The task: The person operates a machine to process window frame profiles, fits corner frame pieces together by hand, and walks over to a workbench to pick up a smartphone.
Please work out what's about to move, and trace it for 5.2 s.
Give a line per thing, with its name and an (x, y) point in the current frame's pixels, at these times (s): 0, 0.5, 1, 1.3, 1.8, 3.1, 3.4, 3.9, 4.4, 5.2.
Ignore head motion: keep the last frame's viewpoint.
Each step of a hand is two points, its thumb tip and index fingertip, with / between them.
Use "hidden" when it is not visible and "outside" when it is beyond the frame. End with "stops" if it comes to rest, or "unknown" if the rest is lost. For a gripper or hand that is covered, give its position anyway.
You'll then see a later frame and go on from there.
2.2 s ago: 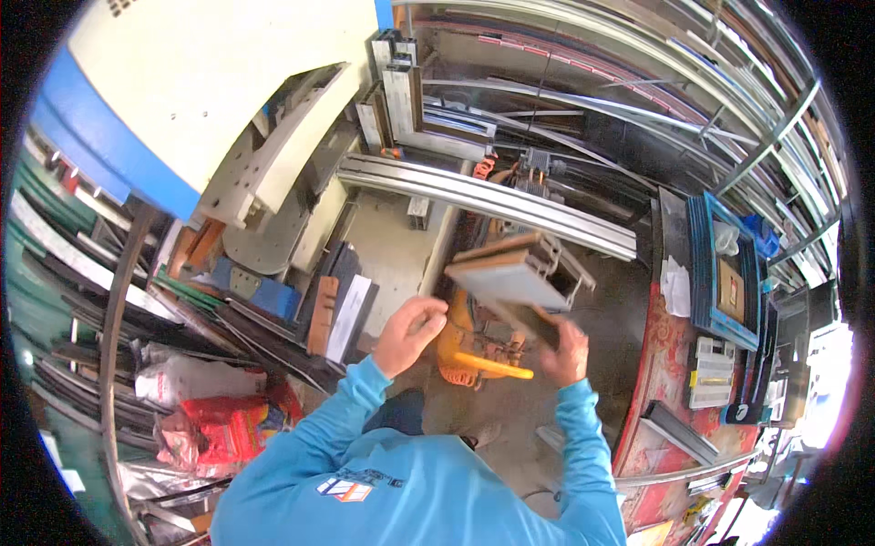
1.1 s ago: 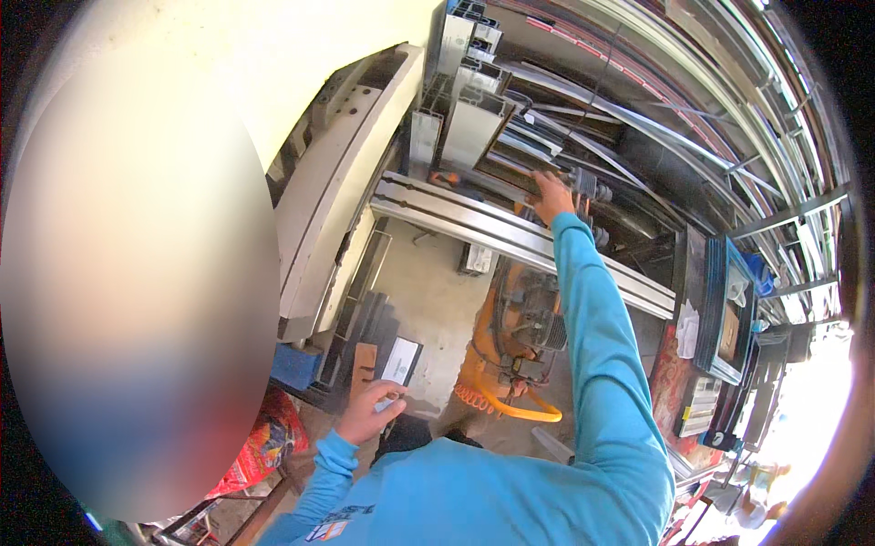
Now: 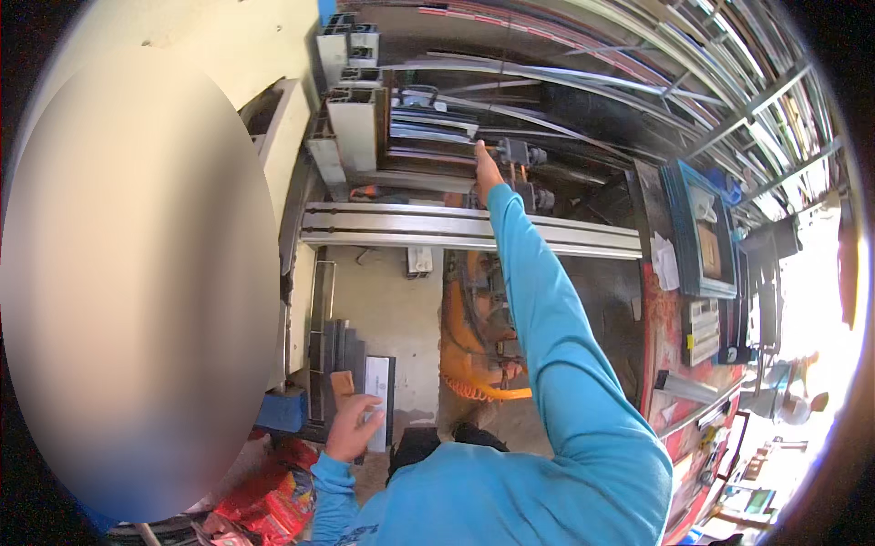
left hand: (382, 417)/(379, 404) (419, 394)/(421, 382) (482, 426)/(482, 413) (466, 450)/(464, 436) (420, 451)/(414, 438) (374, 406)/(367, 396) (401, 440)/(392, 433) (491, 481)/(486, 473) outside outside
right hand: (479, 143)/(471, 150) (563, 317)/(565, 308) (539, 462)/(545, 453) (629, 493)/(638, 496) (468, 515)/(469, 515) (451, 517)/(452, 517) (467, 522)/(468, 519) (445, 543)/(449, 543) outside outside

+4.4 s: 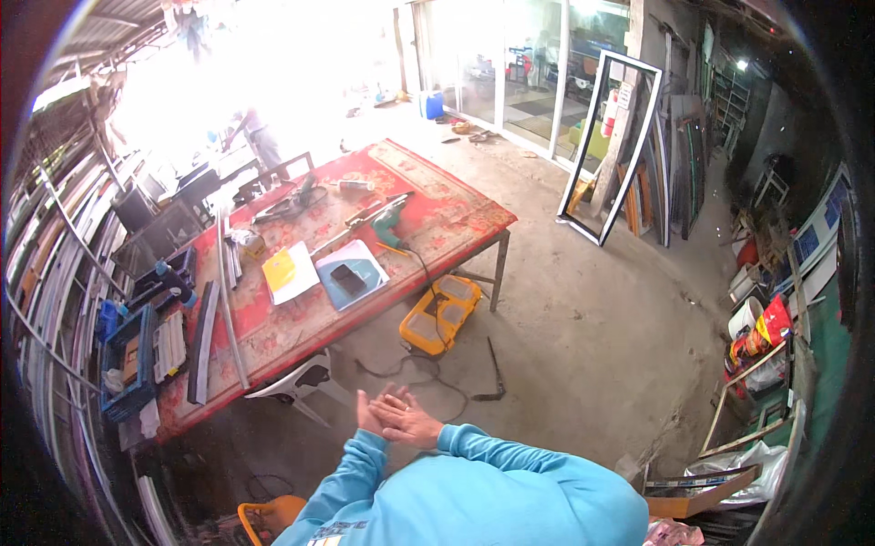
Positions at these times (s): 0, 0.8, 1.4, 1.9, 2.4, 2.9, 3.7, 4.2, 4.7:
left hand: (363, 392)/(396, 391) (361, 403)/(403, 403) (340, 438)/(361, 434) (381, 525)/(381, 534) (359, 479)/(359, 484) (388, 526)/(384, 534) (384, 508)/(402, 514) (352, 491)/(369, 498) (359, 508)/(358, 511)
right hand: (391, 431)/(379, 404) (386, 424)/(371, 402) (466, 423)/(471, 410) (507, 439)/(516, 432) (478, 423)/(475, 418) (500, 447)/(501, 439) (488, 435)/(492, 440) (493, 403)/(472, 418) (504, 489)/(509, 493)

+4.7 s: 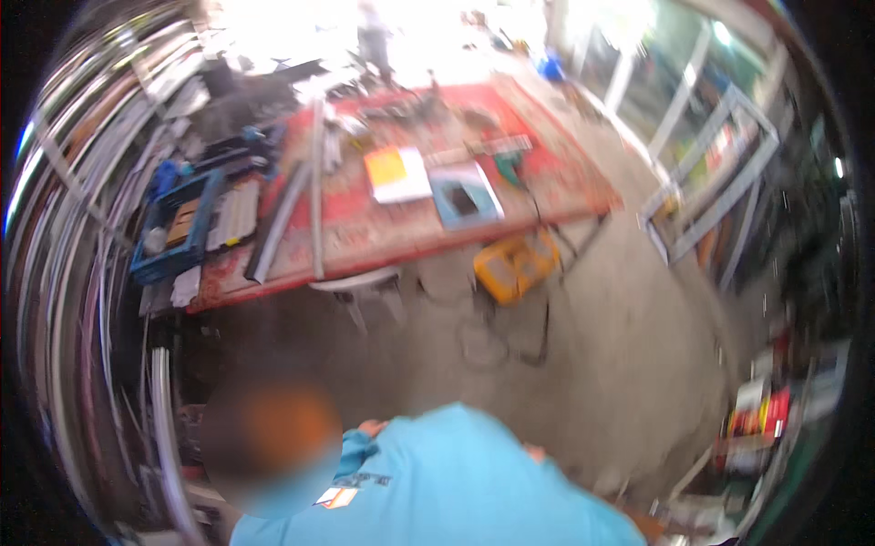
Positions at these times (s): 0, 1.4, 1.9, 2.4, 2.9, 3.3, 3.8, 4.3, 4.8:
left hand: (390, 434)/(385, 437) (454, 404)/(442, 408) (503, 316)/(482, 311) (489, 244)/(460, 250) (496, 234)/(463, 240) (508, 231)/(470, 246) (498, 254)/(475, 264) (564, 290)/(558, 302) (526, 295)/(522, 307)
right hand: (527, 449)/(528, 454) (577, 417)/(575, 413) (595, 401)/(593, 400) (617, 340)/(617, 343) (588, 212)/(602, 207) (585, 204)/(595, 201) (587, 215)/(596, 210) (588, 211)/(597, 207) (585, 210)/(598, 202)

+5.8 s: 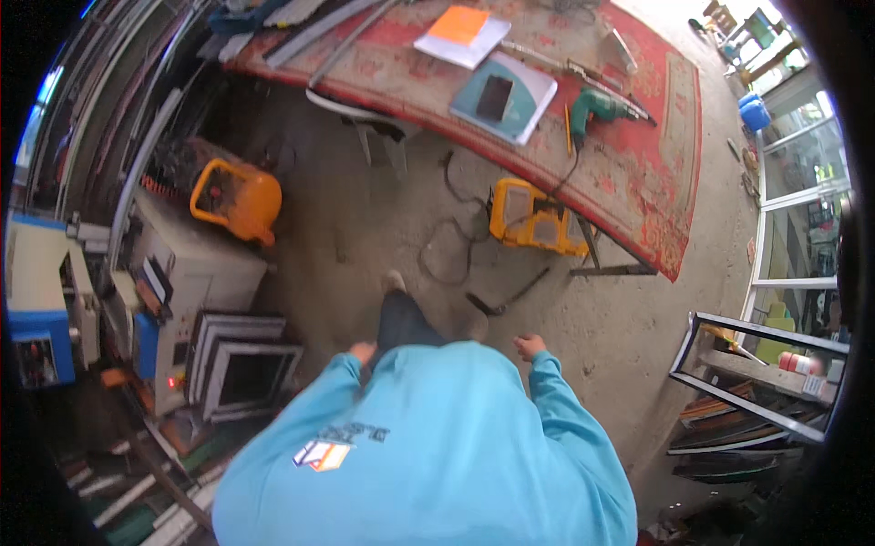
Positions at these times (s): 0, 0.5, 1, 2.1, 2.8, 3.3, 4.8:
black smartphone: (494, 98) (494, 98) (496, 92) (494, 84) outside outside (596, 75)
left hand: (376, 343)/(371, 347) (311, 322)/(310, 326) (319, 229)/(323, 236) (354, 96)/(338, 82) (358, 104)/(337, 81) (358, 103)/(337, 81) (346, 11)/(363, 27)
right hand: (513, 342)/(517, 341) (446, 220)/(453, 218) (484, 111)/(507, 109) (499, 88)/(496, 89) outside outside (609, 76)/(595, 83)

